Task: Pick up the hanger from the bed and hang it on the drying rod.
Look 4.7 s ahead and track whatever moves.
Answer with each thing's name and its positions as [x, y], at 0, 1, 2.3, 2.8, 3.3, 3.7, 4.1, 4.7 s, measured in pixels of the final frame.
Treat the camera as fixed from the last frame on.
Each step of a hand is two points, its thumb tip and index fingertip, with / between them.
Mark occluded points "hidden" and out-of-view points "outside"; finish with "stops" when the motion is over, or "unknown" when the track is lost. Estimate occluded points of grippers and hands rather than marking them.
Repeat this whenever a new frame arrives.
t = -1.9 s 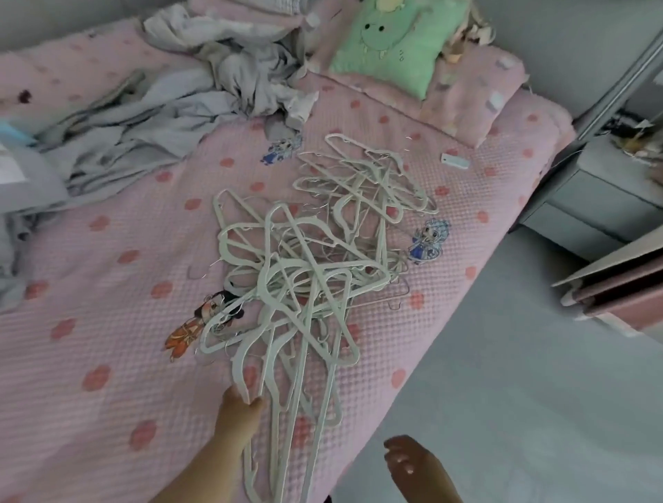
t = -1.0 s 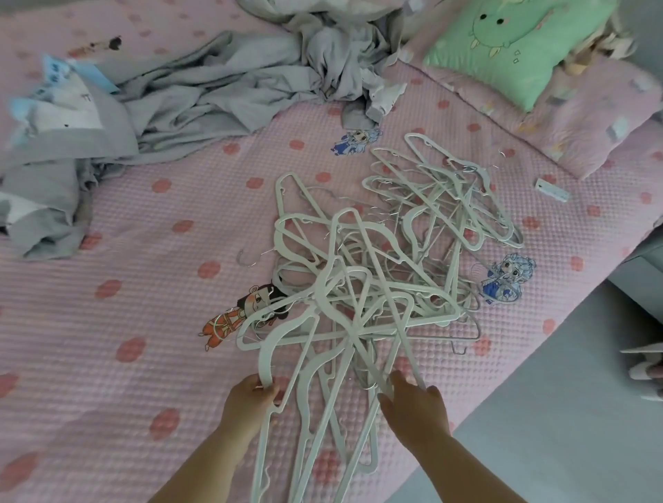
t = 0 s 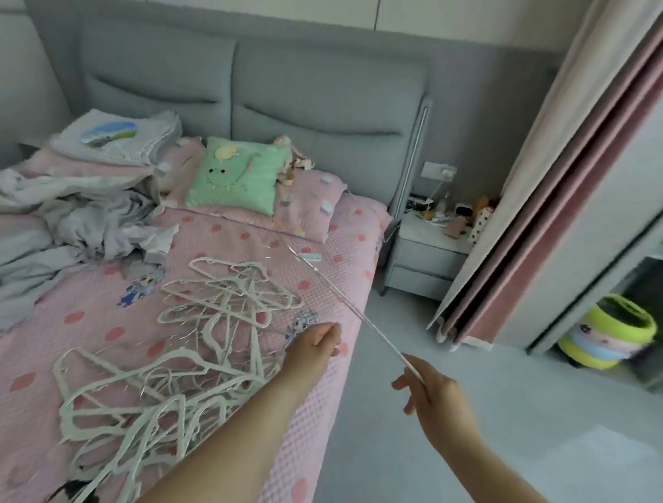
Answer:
white plastic hanger: [357, 314] outside outside outside outside outside outside outside
left hand: [340, 321]/[345, 334] outside outside outside outside outside outside [502, 248]/[520, 245]
right hand: [407, 371]/[390, 361] outside outside outside outside outside outside [567, 225]/[590, 210]

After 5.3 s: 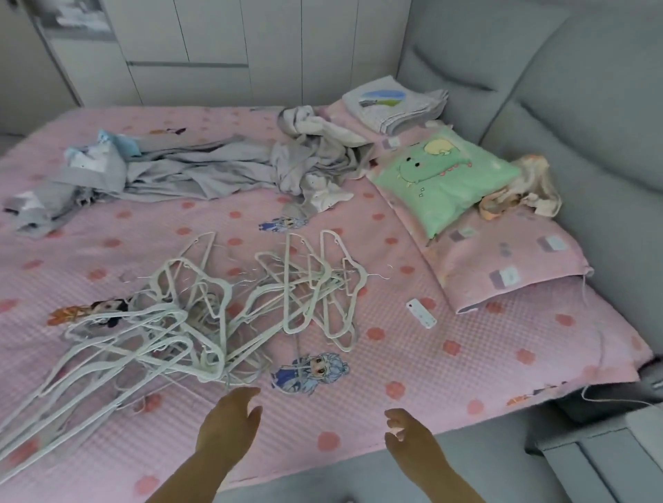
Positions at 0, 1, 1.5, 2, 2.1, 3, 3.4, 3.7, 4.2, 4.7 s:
white plastic hanger: [304, 282] [301, 279] [331, 287] [461, 335] [542, 391] hidden hidden hidden hidden hidden
left hand: [260, 394]/[259, 372] [229, 348]/[229, 320] [233, 316]/[235, 307] [476, 295]/[468, 319] [576, 346]/[555, 369] unknown
right hand: [384, 428]/[376, 405] [291, 314]/[289, 313] [344, 302]/[337, 297] [478, 407]/[460, 376] [544, 482]/[538, 445] unknown

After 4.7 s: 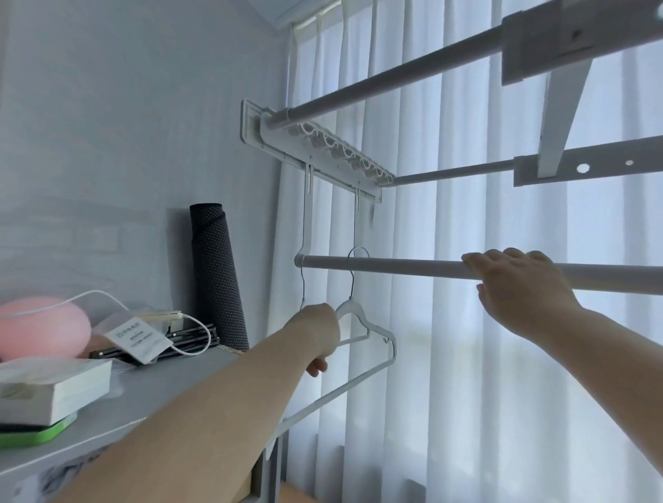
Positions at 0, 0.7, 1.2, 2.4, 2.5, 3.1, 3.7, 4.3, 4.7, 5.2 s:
white plastic hanger: [342, 355] [349, 363] [350, 367] hidden hidden hidden hidden hidden hidden hidden
left hand: [315, 335]/[325, 346] [319, 347]/[325, 351] [351, 345]/[322, 369] unknown
right hand: [479, 266]/[457, 242] [478, 272]/[460, 244] [475, 308]/[465, 272] unknown

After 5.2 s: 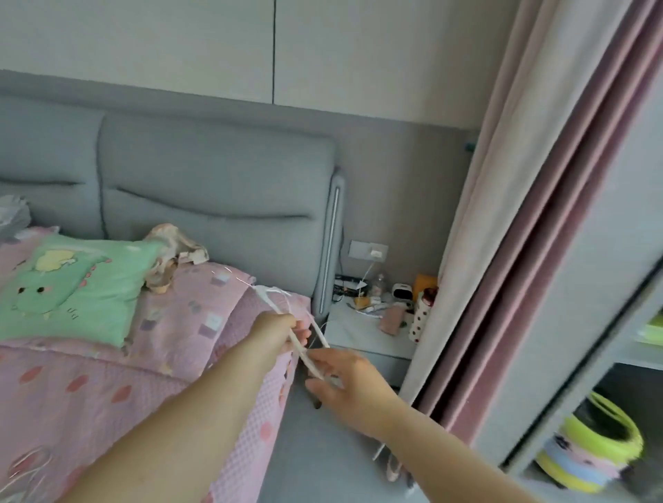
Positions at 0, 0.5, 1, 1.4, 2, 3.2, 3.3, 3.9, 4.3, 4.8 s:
white plastic hanger: [295, 330] outside outside outside hidden outside outside outside outside outside
left hand: [292, 326]/[302, 327] outside outside outside outside outside outside outside outside outside
right hand: [307, 372]/[299, 344] outside outside outside unknown

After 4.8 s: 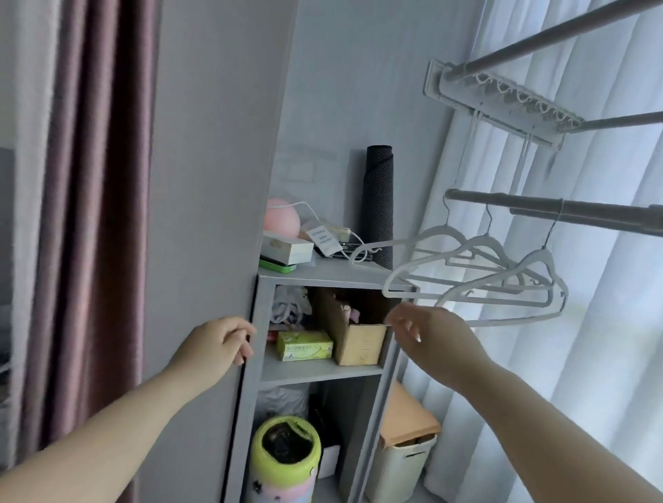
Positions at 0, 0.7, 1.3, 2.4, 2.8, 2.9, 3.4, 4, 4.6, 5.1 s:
right hand: [391, 313]/[378, 311] outside unknown

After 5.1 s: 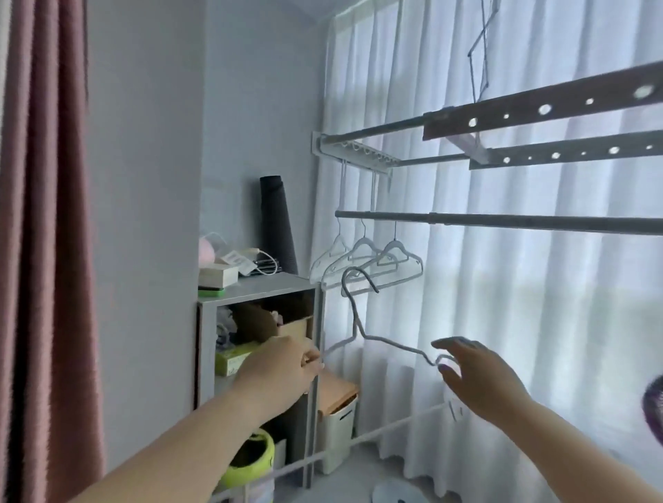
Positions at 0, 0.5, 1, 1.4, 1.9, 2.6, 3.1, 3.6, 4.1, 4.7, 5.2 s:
thin gray wire hanger: [352, 384] [410, 273] [430, 252] [430, 266] [432, 269] [434, 269] [443, 269] hidden hidden hidden hidden
left hand: [326, 350]/[328, 350] [392, 254]/[396, 257] [412, 240]/[415, 237] [413, 252]/[416, 252] [416, 255]/[416, 255] [421, 253]/[414, 250] [347, 316]/[350, 315] outside unknown
right hand: [434, 352]/[422, 328] [487, 246]/[484, 224] [508, 231]/[505, 209] [508, 233]/[505, 210] [504, 234]/[503, 210] [505, 240]/[500, 221] [403, 313]/[393, 307] outside unknown

